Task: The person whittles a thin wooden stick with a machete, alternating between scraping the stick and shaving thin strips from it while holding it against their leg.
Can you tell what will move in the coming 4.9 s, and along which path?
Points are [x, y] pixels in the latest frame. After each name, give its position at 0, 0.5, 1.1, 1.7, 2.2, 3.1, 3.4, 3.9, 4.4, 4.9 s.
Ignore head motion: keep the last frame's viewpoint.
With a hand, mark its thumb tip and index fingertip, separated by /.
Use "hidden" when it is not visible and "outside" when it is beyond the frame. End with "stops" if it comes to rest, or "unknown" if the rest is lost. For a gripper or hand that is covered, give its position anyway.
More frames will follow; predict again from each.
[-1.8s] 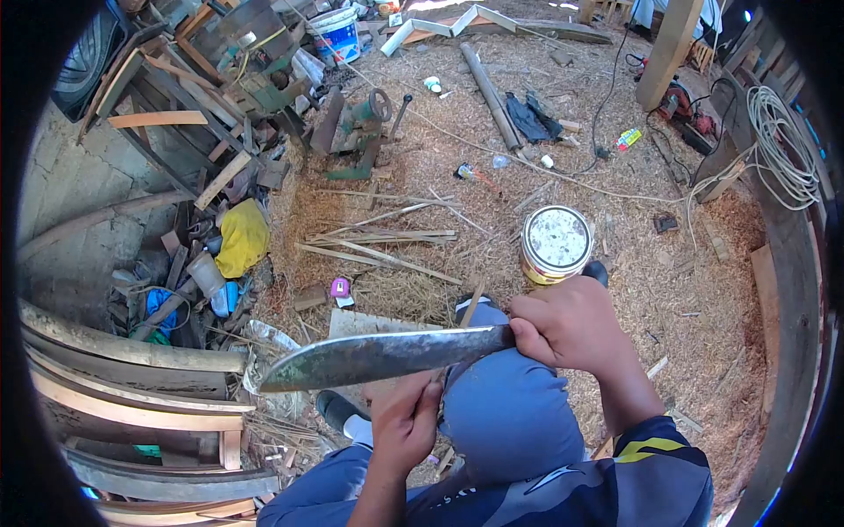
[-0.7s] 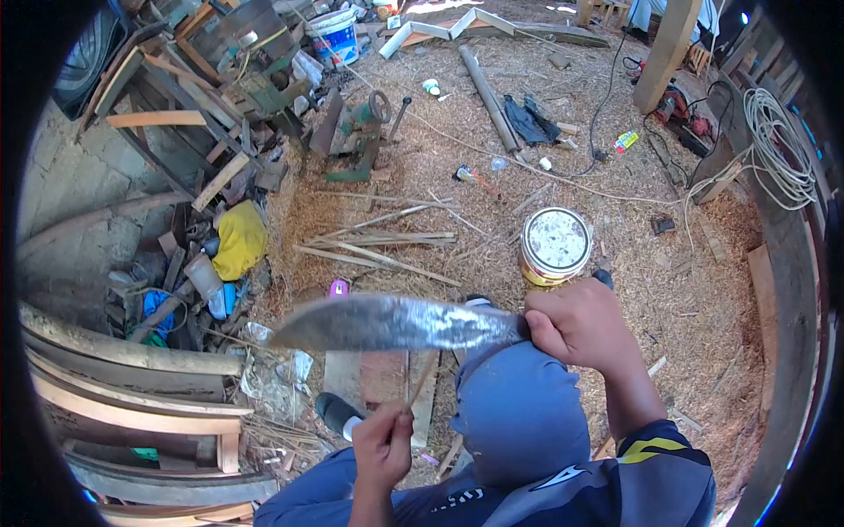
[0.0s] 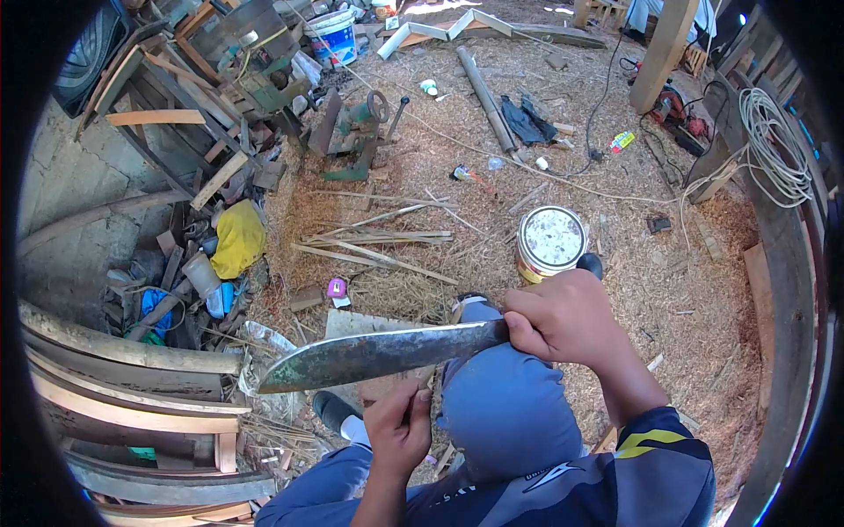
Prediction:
thin wooden stick: [429, 377] [443, 369] [466, 310] [470, 306] [441, 369] [434, 378] [430, 381] [452, 322] [428, 375] [441, 367]
left hand: [424, 391]/[422, 386] [434, 380]/[431, 375] [441, 360]/[444, 361] [441, 355]/[445, 337] [431, 379]/[437, 380] [425, 388]/[429, 394] [418, 399]/[422, 398] [422, 376]/[423, 382] [419, 388]/[420, 386] [435, 378]/[435, 376]

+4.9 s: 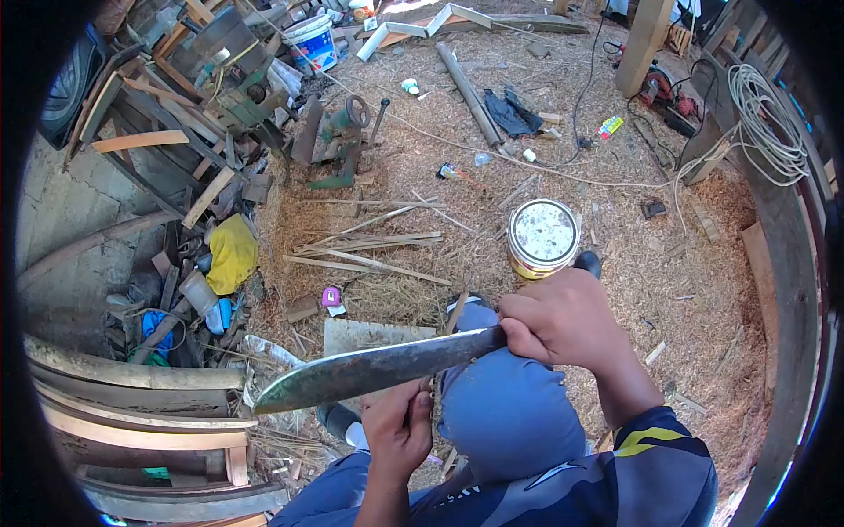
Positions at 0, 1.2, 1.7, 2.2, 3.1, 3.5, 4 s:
machete with black handle: [404, 361] [295, 196] [93, 367] [41, 303] [49, 328] [127, 313] [254, 366]
thin wooden stick: [427, 379] [310, 436] [247, 493] [221, 513] [223, 466] [228, 420] [234, 413]
left hand: [421, 391]/[422, 389] [307, 449]/[324, 434] [257, 480]/[267, 469] [211, 509]/[220, 507] [236, 460]/[239, 444] [235, 429]/[226, 418] [236, 441]/[227, 431]
right hand: [501, 324]/[523, 321] [392, 348]/[439, 313] [147, 437]/[162, 421] [105, 375]/[128, 373] [124, 407]/[141, 401] [191, 391]/[215, 388] [290, 441]/[302, 421]

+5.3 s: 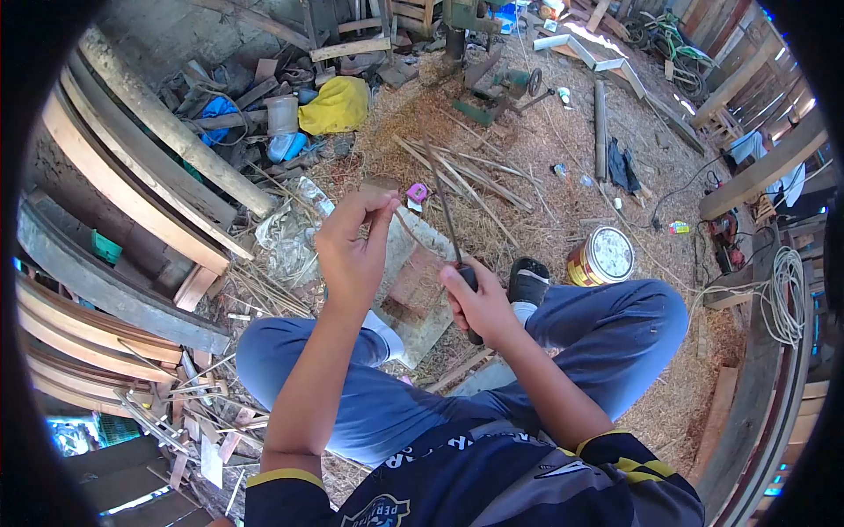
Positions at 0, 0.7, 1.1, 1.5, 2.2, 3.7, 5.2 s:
machete with black handle: [451, 231] [425, 240] [413, 257] [406, 260] [384, 264] [414, 279] [419, 286]
thin wooden stick: [411, 235] [420, 255] [407, 253] [404, 252] [392, 270] [387, 269] [396, 270]
left hand: [392, 204]/[387, 202] [404, 244]/[401, 244] [396, 254]/[395, 253] [393, 259]/[395, 251] [378, 278]/[381, 275] [365, 278]/[365, 276] [370, 276]/[367, 276]
right hand: [443, 271]/[445, 277] [446, 281]/[434, 302] [431, 291]/[427, 312] [424, 297]/[422, 311] [416, 302]/[418, 319] [431, 304]/[435, 322] [438, 313]/[444, 326]

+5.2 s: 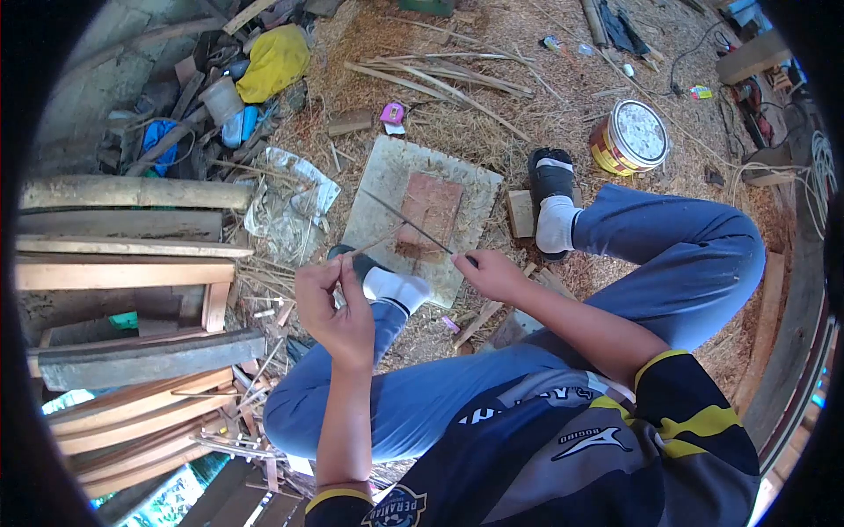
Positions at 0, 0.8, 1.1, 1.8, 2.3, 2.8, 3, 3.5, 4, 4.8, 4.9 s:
machete with black handle: [421, 232] [419, 241] [423, 234] [457, 233] [409, 243] [424, 241] [411, 243] [445, 231] [453, 230] stops
thin wooden stick: [372, 245] [369, 240] [372, 239] [394, 234] [362, 241] [362, 240] [363, 241] [360, 240] [365, 246] [363, 251] [366, 254]
left hand: [343, 265]/[338, 268] [337, 260]/[331, 265] [339, 259]/[335, 264] [354, 256]/[350, 263] [322, 260]/[316, 257] [318, 260]/[313, 263] [328, 258]/[322, 260] [317, 260]/[312, 263] [320, 266]/[316, 266] [325, 268]/[320, 273] [330, 270]/[324, 274]
right hand: [452, 258]/[465, 268] [457, 267]/[473, 276] [462, 262]/[475, 269] [483, 251]/[501, 269] [447, 271]/[462, 279] [455, 267]/[470, 277] [454, 269]/[470, 278] [474, 252]/[492, 264] [478, 248]/[500, 257] [483, 243]/[511, 254] [485, 247]/[513, 259]

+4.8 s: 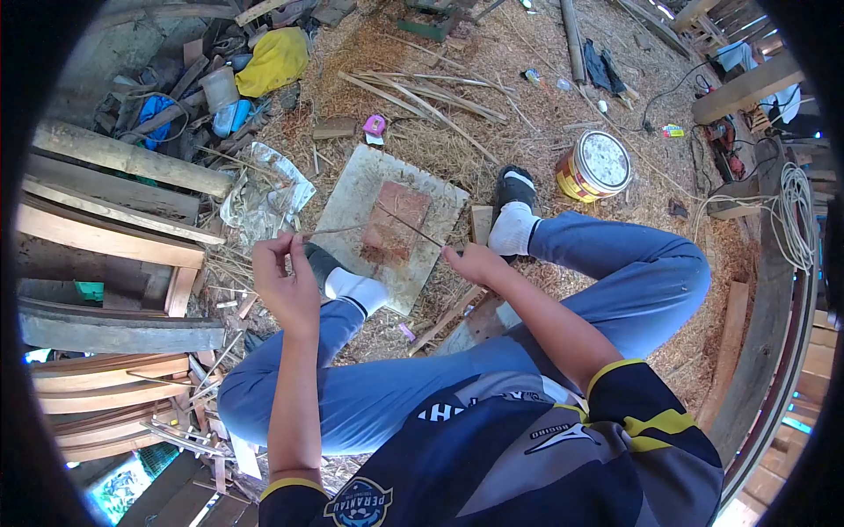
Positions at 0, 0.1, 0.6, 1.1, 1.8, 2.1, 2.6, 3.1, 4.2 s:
machete with black handle: [419, 233] [422, 233] [412, 234] [452, 159] outside outside [616, 17] [549, 126] [546, 164]
thin wooden stick: [332, 231] [335, 233] [331, 238] [260, 217] [471, 84] [602, 80] [527, 112] [620, 43] [634, 81]
left hand: [296, 241]/[291, 245] [300, 243]/[294, 246] [298, 248]/[291, 252] [237, 246]/[235, 257] [362, 170]/[346, 180] [551, 158]/[546, 143] [521, 136]/[531, 142] [573, 136]/[575, 154] [574, 156]/[565, 160]
right hand: [443, 248]/[470, 263] [445, 251]/[471, 267] [435, 249]/[462, 277] [449, 190]/[461, 217] outside outside/[644, 2] [619, 79]/[613, 87] [625, 163]/[626, 156] [602, 160]/[611, 150]

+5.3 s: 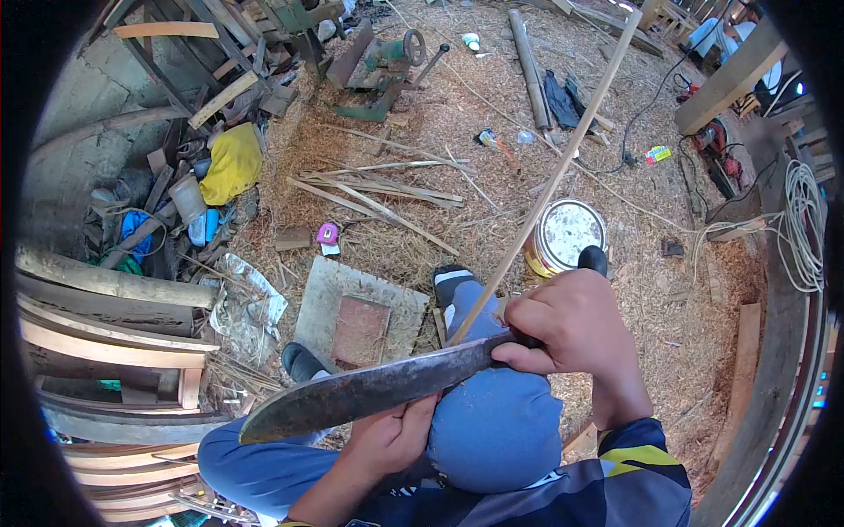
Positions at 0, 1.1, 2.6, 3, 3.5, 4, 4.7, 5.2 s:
machete with black handle: [411, 378] [408, 371] [388, 351] [394, 355] [376, 371] [381, 370] [379, 367] [387, 369]
thin wooden stick: [543, 200] [547, 217] [462, 293] [444, 296] [359, 309] [408, 315] [445, 318] [453, 331]
left hand: [431, 393]/[442, 378] [418, 402]/[425, 408] [387, 442]/[396, 427] [386, 429]/[396, 423] [364, 421]/[381, 416] [374, 413]/[393, 413] [387, 411]/[396, 395] [401, 420]/[406, 405]
right hand: [493, 355]/[525, 326] [502, 354]/[539, 337] [487, 359]/[527, 348] [485, 371]/[526, 350] [466, 402]/[511, 364] [464, 394]/[505, 354] [466, 384]/[497, 357] [474, 383]/[516, 362]

